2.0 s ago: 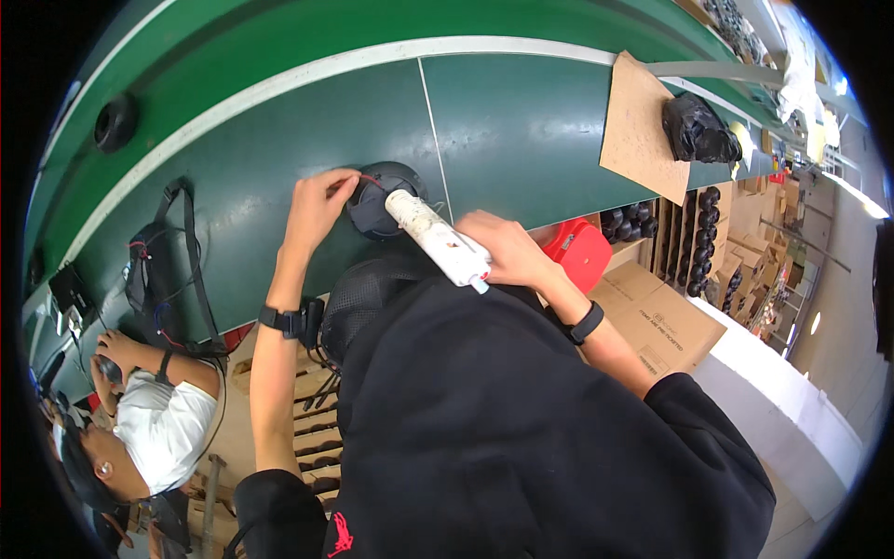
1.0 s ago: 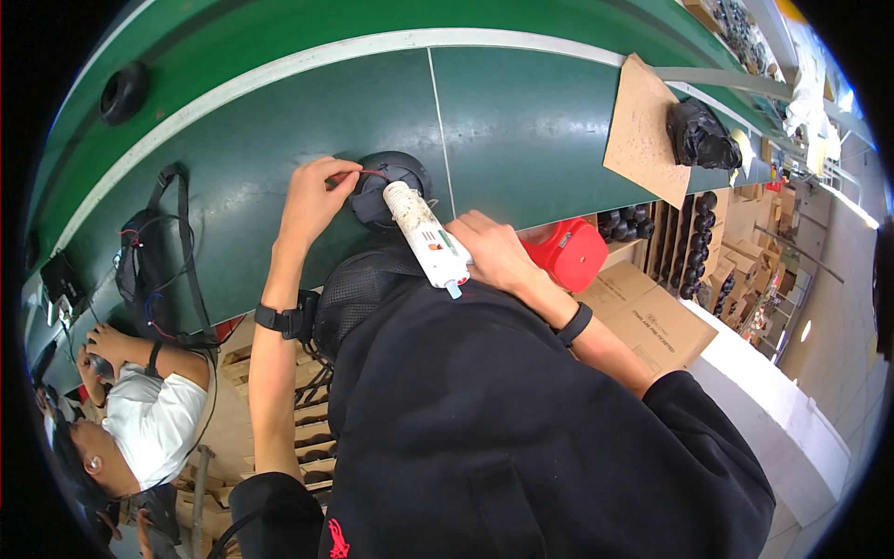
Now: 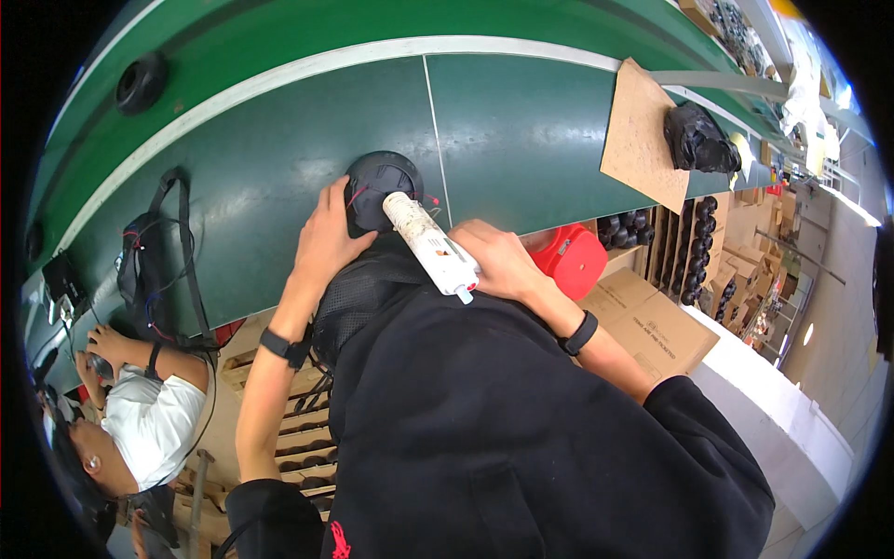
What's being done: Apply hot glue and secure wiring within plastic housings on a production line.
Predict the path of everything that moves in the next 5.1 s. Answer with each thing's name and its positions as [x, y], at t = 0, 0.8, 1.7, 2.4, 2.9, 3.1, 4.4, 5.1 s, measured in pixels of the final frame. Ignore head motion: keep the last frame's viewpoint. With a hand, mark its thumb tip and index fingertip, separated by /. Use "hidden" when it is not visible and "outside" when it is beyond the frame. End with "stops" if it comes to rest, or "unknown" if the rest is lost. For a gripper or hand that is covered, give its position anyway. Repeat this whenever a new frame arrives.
white hot glue gun: [434, 247] [443, 260] [440, 255] [433, 246] [437, 245] [443, 253] [536, 192] [514, 190]
round black housing with red wires: [383, 190] [393, 201] [466, 120] stops
round black housing with red wires: [141, 82] [141, 82] [141, 82] [141, 82] [141, 82] [141, 82] [210, 15] outside
left hand: [367, 234]/[346, 178] [415, 190]/[421, 182] [397, 158]/[389, 157] [404, 161]/[398, 160] [378, 179]/[376, 174] [372, 181]/[373, 168] [219, 57]/[207, 43] [347, 45]/[332, 11]
right hand: [459, 267]/[450, 241] [468, 272]/[461, 253] [475, 270]/[465, 249] [466, 265]/[459, 244] [471, 269]/[463, 245] [477, 275]/[464, 249] [525, 229]/[523, 187] [508, 231]/[503, 191]

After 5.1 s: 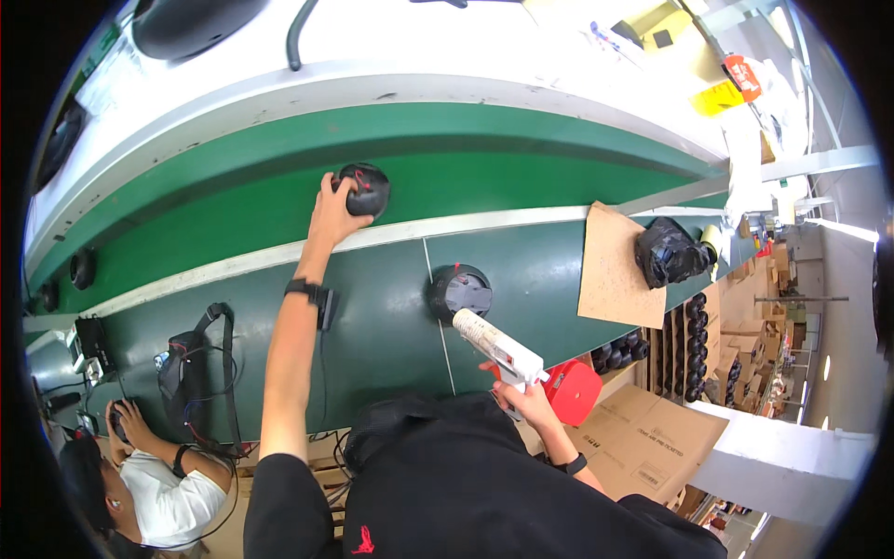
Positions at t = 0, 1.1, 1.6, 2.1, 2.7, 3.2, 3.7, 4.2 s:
white hot glue gun: [501, 352] [434, 399] [424, 400] [418, 397] [422, 394] [428, 396] [436, 400] [446, 408]
round black housing with red wires: [363, 190] [370, 368] [399, 354] [399, 354] [399, 354] [396, 355] [382, 350] [394, 361]
left hand: [368, 223]/[356, 191] [360, 342]/[357, 338] [370, 348]/[368, 341] [373, 347]/[371, 340] [369, 360]/[370, 355] [372, 372]/[374, 338] [370, 395]/[346, 347] [377, 350]/[385, 337]
right hand: [498, 384]/[493, 353] [464, 413]/[444, 393] [457, 408]/[439, 391] [452, 407]/[433, 389] [451, 407]/[440, 389] [454, 412]/[444, 391] [468, 413]/[450, 392] [475, 420]/[462, 399]

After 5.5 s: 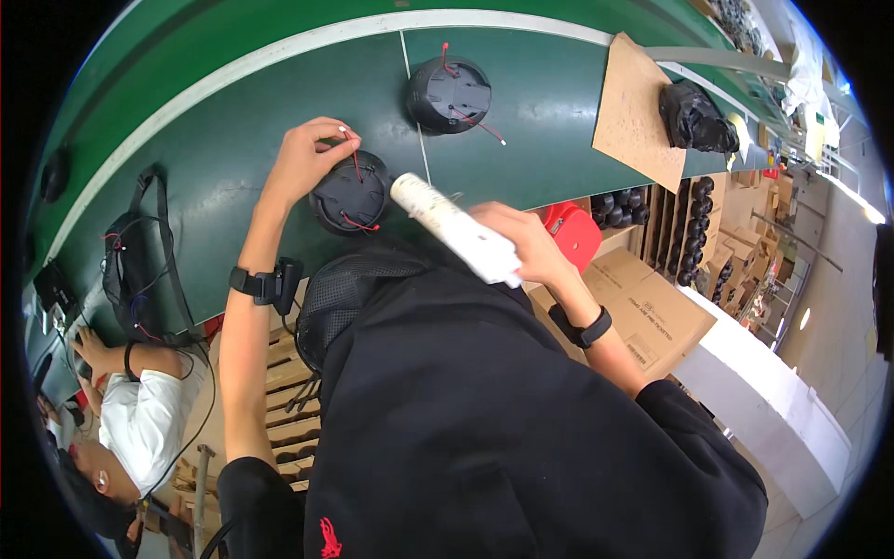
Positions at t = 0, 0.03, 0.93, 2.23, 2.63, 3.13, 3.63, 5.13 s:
white hot glue gun: [458, 232] [449, 234] [390, 235] [392, 236] [403, 234] [559, 139] [521, 84] hidden
round black housing with red wires: [448, 95] [448, 95] [448, 95] [448, 95] [448, 95] [448, 95] [438, 110] outside
round black housing with red wires: [349, 191] [349, 191] [349, 191] [349, 191] [349, 191] [334, 208] [334, 357] outside
left hand: [357, 144]/[355, 140] [354, 145]/[352, 142] [319, 150]/[316, 151] [314, 174]/[316, 168] [305, 206]/[303, 167] [351, 254]/[300, 186] [374, 352]/[300, 369] outside
right hand: [481, 254]/[473, 221] [476, 255]/[465, 224] [438, 243]/[413, 223] [441, 250]/[418, 224] [453, 250]/[429, 228] [559, 170]/[564, 146] [456, 145]/[457, 69] outside

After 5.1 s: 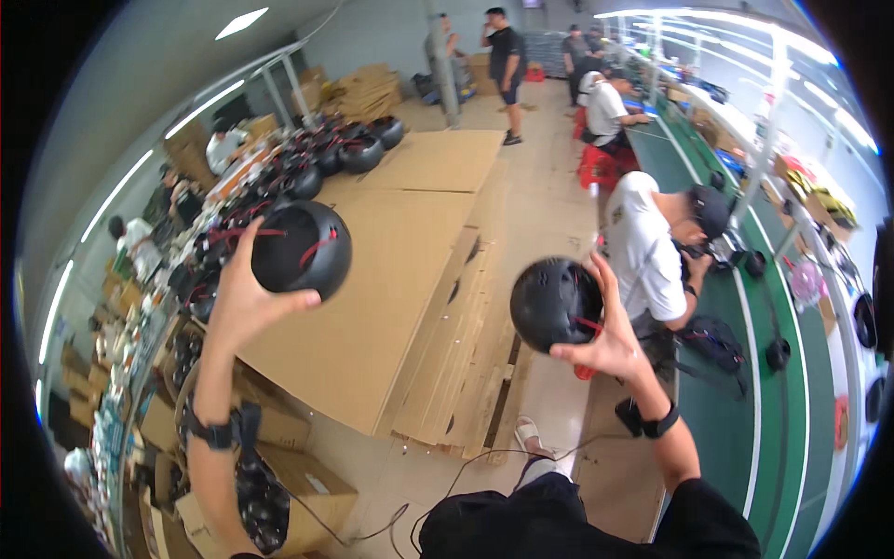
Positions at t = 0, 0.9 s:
round black housing with red wires: [556, 305] [329, 190]
left hand: [316, 303]/[266, 222] [305, 253]/[260, 254]
right hand: [553, 354]/[594, 255] [320, 212]/[325, 162]

